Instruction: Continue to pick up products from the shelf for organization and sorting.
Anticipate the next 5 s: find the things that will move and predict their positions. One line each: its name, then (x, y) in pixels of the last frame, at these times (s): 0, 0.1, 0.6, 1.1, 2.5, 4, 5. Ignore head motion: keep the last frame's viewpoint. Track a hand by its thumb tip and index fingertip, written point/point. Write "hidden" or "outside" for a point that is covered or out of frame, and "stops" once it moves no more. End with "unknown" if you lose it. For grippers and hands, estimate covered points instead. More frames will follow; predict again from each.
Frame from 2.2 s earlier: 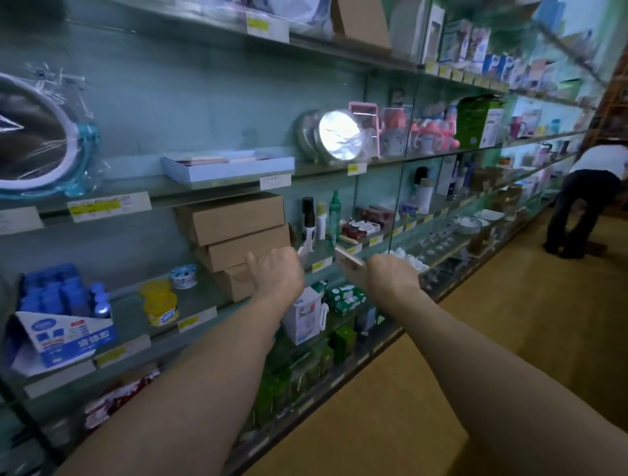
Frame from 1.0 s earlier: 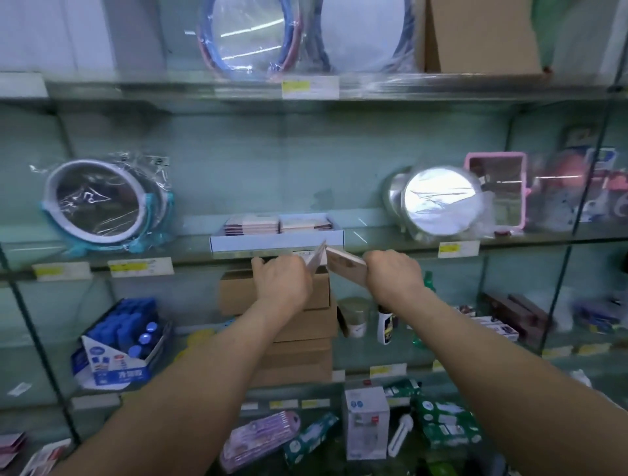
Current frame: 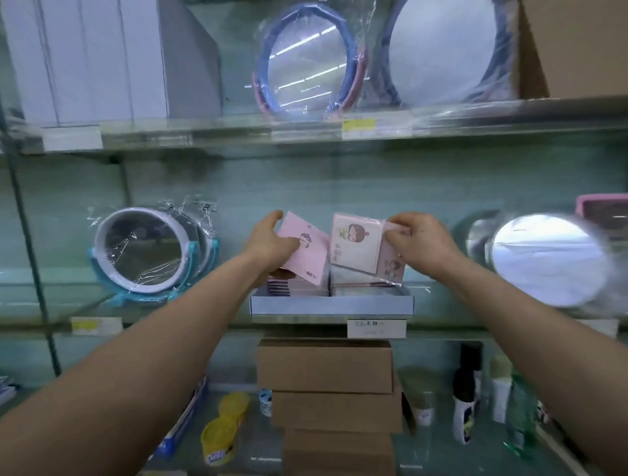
pink cartoon pocket mirror packet: (303, 248) (302, 246) (293, 250) (313, 265) (295, 239) (302, 252) (342, 253)
pink and white cartoon pocket mirror packet: (368, 247) (359, 239) (334, 236) (318, 236) (314, 253) (294, 287) (310, 288)
left hand: (295, 241)/(284, 212) (288, 239)/(286, 208) (286, 241)/(287, 239) (307, 239)/(308, 243) (300, 244)/(300, 243) (284, 252)/(289, 241) (315, 288)/(311, 293)
right hand: (396, 228)/(382, 232) (388, 225)/(376, 227) (363, 227)/(356, 224) (344, 252)/(334, 242) (342, 241)/(346, 231) (323, 273)/(331, 271) (358, 242)/(357, 242)

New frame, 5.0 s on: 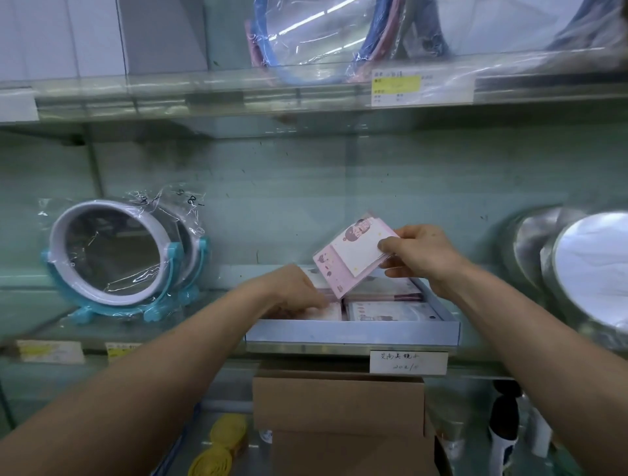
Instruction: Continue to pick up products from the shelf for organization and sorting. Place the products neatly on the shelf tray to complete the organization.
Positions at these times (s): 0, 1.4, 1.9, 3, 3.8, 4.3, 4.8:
pink cartoon pocket mirror packet: (355, 254) (323, 274) stops
left hand: (327, 305)/(321, 310) (296, 292)/(291, 291) (333, 321)/(324, 316) (327, 296)/(328, 280) (207, 296)/(207, 267) (24, 344)/(33, 312) outside
right hand: (382, 246)/(380, 247) (333, 299)/(345, 315) (357, 324)/(356, 310) (376, 301)/(364, 307) (242, 291)/(240, 290) (40, 353)/(61, 346) outside

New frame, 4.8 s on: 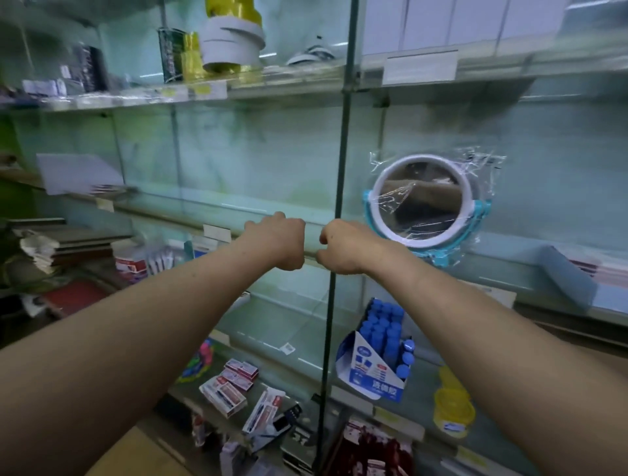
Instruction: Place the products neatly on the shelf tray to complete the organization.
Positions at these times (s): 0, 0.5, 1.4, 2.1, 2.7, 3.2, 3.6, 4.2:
left hand: (294, 253)/(298, 226) (243, 233)/(247, 212) (224, 198)/(229, 186) (162, 188)/(169, 179) (158, 184)/(163, 173) (139, 184)/(146, 173) (114, 180)/(124, 169) (101, 182)/(110, 168)
right hand: (323, 251)/(321, 244) (272, 228)/(274, 230) (242, 197)/(242, 193) (173, 187)/(170, 183) (162, 179)/(166, 179) (145, 181)/(141, 178) (124, 181)/(125, 181) (103, 180)/(115, 177)

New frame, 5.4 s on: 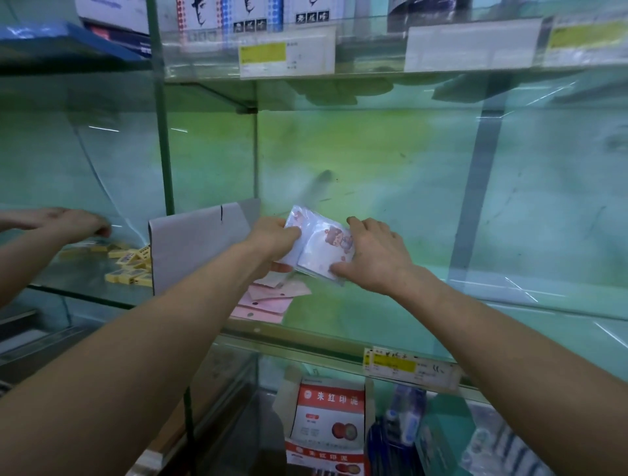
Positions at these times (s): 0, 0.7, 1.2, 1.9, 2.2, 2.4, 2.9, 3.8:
pale blue cartoon pocket mirror packet: (318, 244) (332, 253) (330, 253) (356, 270) (462, 277) (588, 288) hidden hidden
pink pocket mirror packet with girl picture: (275, 278) (292, 288) (297, 282) (322, 226) (415, 240) (537, 256) hidden hidden
left hand: (298, 231)/(305, 233) (286, 281)/(277, 280) (283, 257)/(290, 248) (304, 230)/(320, 231) (394, 242)/(404, 245) (495, 258)/(501, 265) outside unknown
right hand: (334, 262)/(349, 226) (364, 260)/(349, 246) (361, 262)/(347, 246) (399, 269)/(378, 266) (513, 284)/(487, 275) outside/(626, 294) unknown

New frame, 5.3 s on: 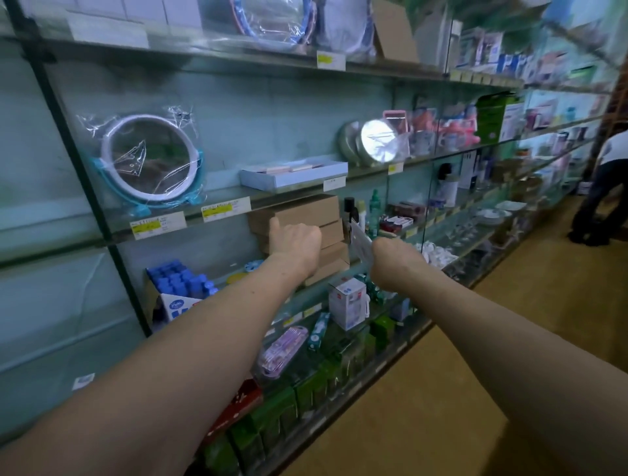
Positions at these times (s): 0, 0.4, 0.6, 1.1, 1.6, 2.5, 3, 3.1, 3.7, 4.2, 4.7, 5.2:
pale blue cartoon pocket mirror packet: (361, 242) (378, 213) (373, 192) (353, 148) (323, 138) (299, 134) (292, 144) (292, 145) (311, 135) (299, 142) (317, 151) (314, 165)
left hand: (302, 246)/(312, 247) (323, 208)/(334, 207) (323, 182)/(335, 182) (308, 130)/(317, 135) (274, 128)/(283, 132) (283, 124)/(285, 144) (274, 145)/(276, 144) (274, 147)/(277, 145) (288, 138)/(289, 148) (289, 143)/(292, 146) (274, 147)/(277, 141) (275, 150)/(275, 143)
right hand: (379, 267)/(377, 261) (396, 230)/(391, 223) (390, 208)/(388, 203) (368, 160)/(365, 156) (340, 145)/(336, 142) (310, 135)/(297, 130) (306, 155)/(298, 134) (309, 156)/(299, 136) (315, 130)/(317, 134) (318, 144)/(308, 128) (321, 147)/(317, 149) (319, 165)/(317, 173)

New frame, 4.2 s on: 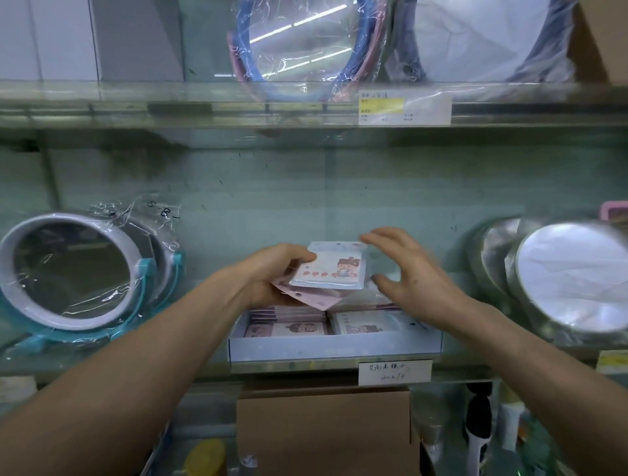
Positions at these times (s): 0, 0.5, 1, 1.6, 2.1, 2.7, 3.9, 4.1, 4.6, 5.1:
pale blue cartoon pocket mirror packet: (332, 266) (364, 291) (353, 319) (346, 320) (340, 321) (340, 321) (340, 321) (340, 321) (340, 321) hidden
pink pocket mirror packet with girl picture: (310, 293) (302, 276) (301, 276) (290, 312) hidden hidden hidden hidden hidden hidden
left hand: (313, 264)/(318, 269) (289, 266)/(301, 255) (286, 272)/(297, 258) (280, 280)/(288, 280) (329, 323)/(310, 317) (339, 328)/(309, 310) (319, 328)/(315, 330) (315, 330)/(315, 328) (304, 298)/(303, 303) (283, 421)/(267, 357)
right hand: (375, 274)/(359, 239) (378, 281)/(373, 282) (365, 319)/(364, 330) (312, 312)/(309, 300) (351, 308)/(347, 317) (332, 323)/(340, 320) (343, 318)/(338, 323) (344, 319)/(338, 320) (356, 306)/(351, 324) (336, 415)/(331, 425)

